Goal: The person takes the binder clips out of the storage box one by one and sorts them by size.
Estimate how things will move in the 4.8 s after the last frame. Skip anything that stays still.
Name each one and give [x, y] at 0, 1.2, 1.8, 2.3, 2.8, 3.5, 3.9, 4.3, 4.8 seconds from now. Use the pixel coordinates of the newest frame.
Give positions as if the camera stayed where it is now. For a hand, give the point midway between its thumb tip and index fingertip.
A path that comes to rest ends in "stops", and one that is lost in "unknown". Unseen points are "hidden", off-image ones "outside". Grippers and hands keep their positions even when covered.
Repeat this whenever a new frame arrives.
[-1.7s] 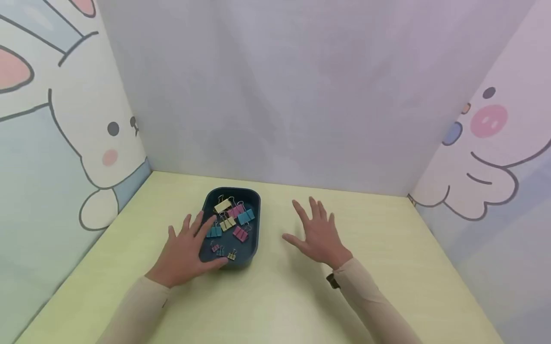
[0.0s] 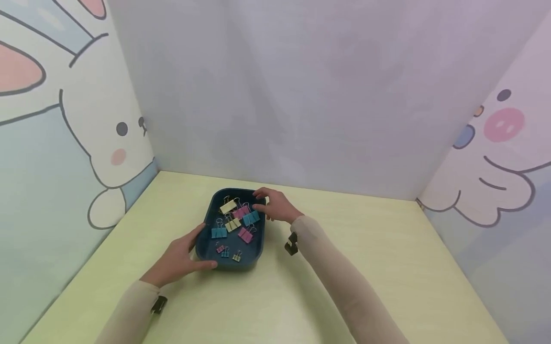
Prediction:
large blue binder clip: [251, 219] [250, 220] [252, 219] [255, 211] [260, 203] [280, 203] [287, 214] [287, 219] [287, 224]
right hand: [252, 202] [244, 207] [249, 204] [252, 195] [258, 187] [281, 189] [289, 203] [289, 209] [289, 211]

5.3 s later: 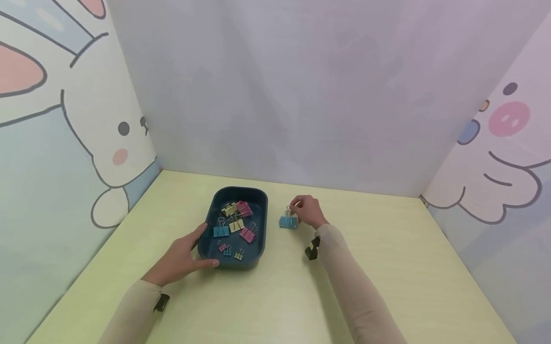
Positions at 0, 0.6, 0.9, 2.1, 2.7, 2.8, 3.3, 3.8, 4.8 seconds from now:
large pink binder clip: [244, 208] [244, 208] [244, 208] hidden hidden hidden [247, 215] [247, 213] [259, 206]
right hand: [290, 210] [288, 202] [271, 198] [235, 213] [242, 212] [242, 212] [246, 206] [249, 203] [264, 193]

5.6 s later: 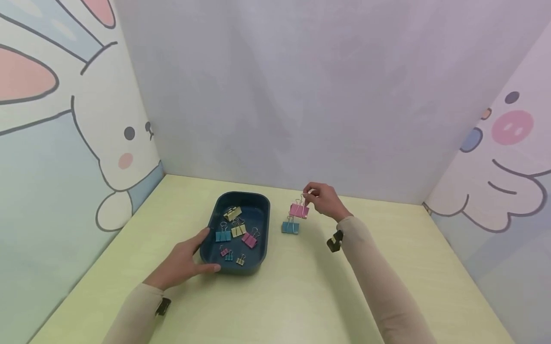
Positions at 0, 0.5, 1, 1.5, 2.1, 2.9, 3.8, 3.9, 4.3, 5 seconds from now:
large pink binder clip: [299, 211] [310, 223] [310, 230] stops
right hand: [304, 197] [313, 210] [314, 217] [313, 218] [315, 211] [283, 203] [239, 203] [237, 203] [238, 207] [234, 211]

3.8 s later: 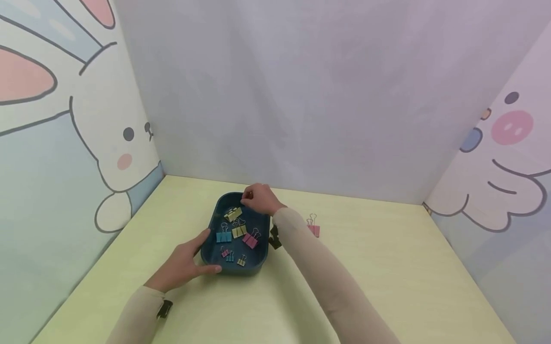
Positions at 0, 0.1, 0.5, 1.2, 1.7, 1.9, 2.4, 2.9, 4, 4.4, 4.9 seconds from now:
large yellow binder clip: [233, 214] [233, 214] [233, 214] [231, 215] [236, 211] [238, 212] [242, 209] [251, 206] [301, 209] [317, 215] [333, 223]
right hand: [240, 204] [238, 204] [239, 207] [235, 212] [241, 207] [240, 202] [243, 194] [250, 189] [295, 193] [315, 199] [333, 208]

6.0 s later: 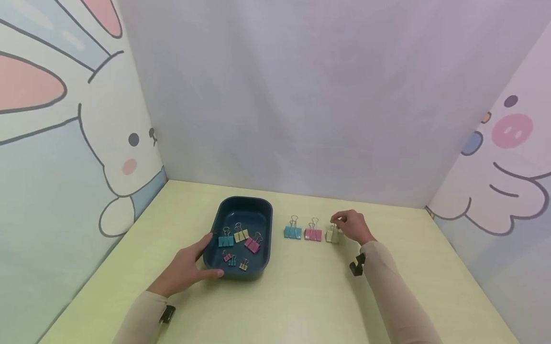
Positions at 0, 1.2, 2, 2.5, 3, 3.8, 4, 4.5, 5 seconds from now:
medium pink binder clip: [252, 246] [252, 246] [252, 246] [252, 246] [252, 246] [252, 246] [250, 246] [254, 239] [263, 237]
right hand: [335, 223] [336, 210] [296, 214] [261, 228] [257, 234] [255, 236] [253, 234] [255, 228] [265, 225]

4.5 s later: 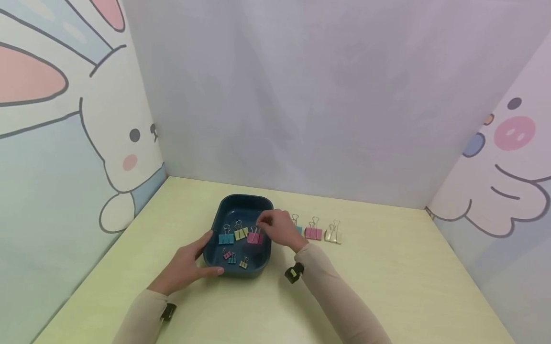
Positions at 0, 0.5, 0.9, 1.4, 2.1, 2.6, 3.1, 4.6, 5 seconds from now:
medium pink binder clip: [255, 238] [265, 236] [274, 233] [292, 241] [294, 247] [293, 248] [293, 248] hidden hidden
right hand: [256, 227] [267, 224] [276, 219] [293, 230] [294, 237] [294, 237] [295, 232] [251, 202] [240, 203]

